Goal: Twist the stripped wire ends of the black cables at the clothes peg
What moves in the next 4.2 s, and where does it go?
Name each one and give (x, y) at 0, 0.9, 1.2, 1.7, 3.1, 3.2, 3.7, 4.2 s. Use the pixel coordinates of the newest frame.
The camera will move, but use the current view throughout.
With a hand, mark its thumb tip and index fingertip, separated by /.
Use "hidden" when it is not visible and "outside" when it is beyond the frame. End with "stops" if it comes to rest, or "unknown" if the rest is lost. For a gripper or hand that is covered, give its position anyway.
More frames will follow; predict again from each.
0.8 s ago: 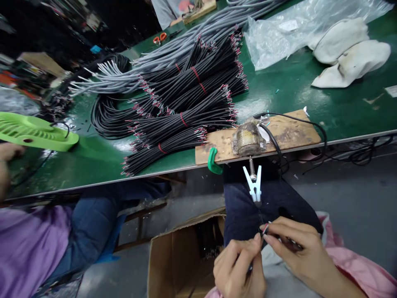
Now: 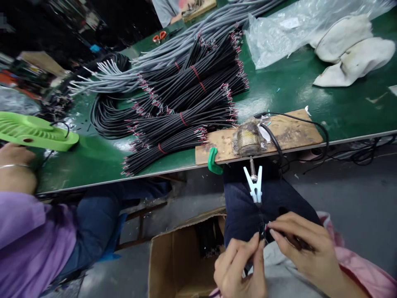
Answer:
dark thread snips: (297, 242) (297, 239) (291, 266) (294, 247) (300, 231) (294, 235) (294, 252) (290, 262)
left hand: (257, 241)/(262, 238) (256, 241)/(262, 234) (255, 241)/(263, 236) (255, 242)/(265, 242) (260, 239)/(269, 259) (259, 237)/(268, 257) (261, 244)/(262, 230) (260, 243)/(265, 249)
right hand: (277, 235)/(271, 233) (278, 230)/(272, 231) (291, 241)/(265, 233) (277, 237)/(261, 238) (274, 227)/(268, 227) (270, 233)/(263, 231) (271, 238)/(265, 241) (274, 236)/(263, 230)

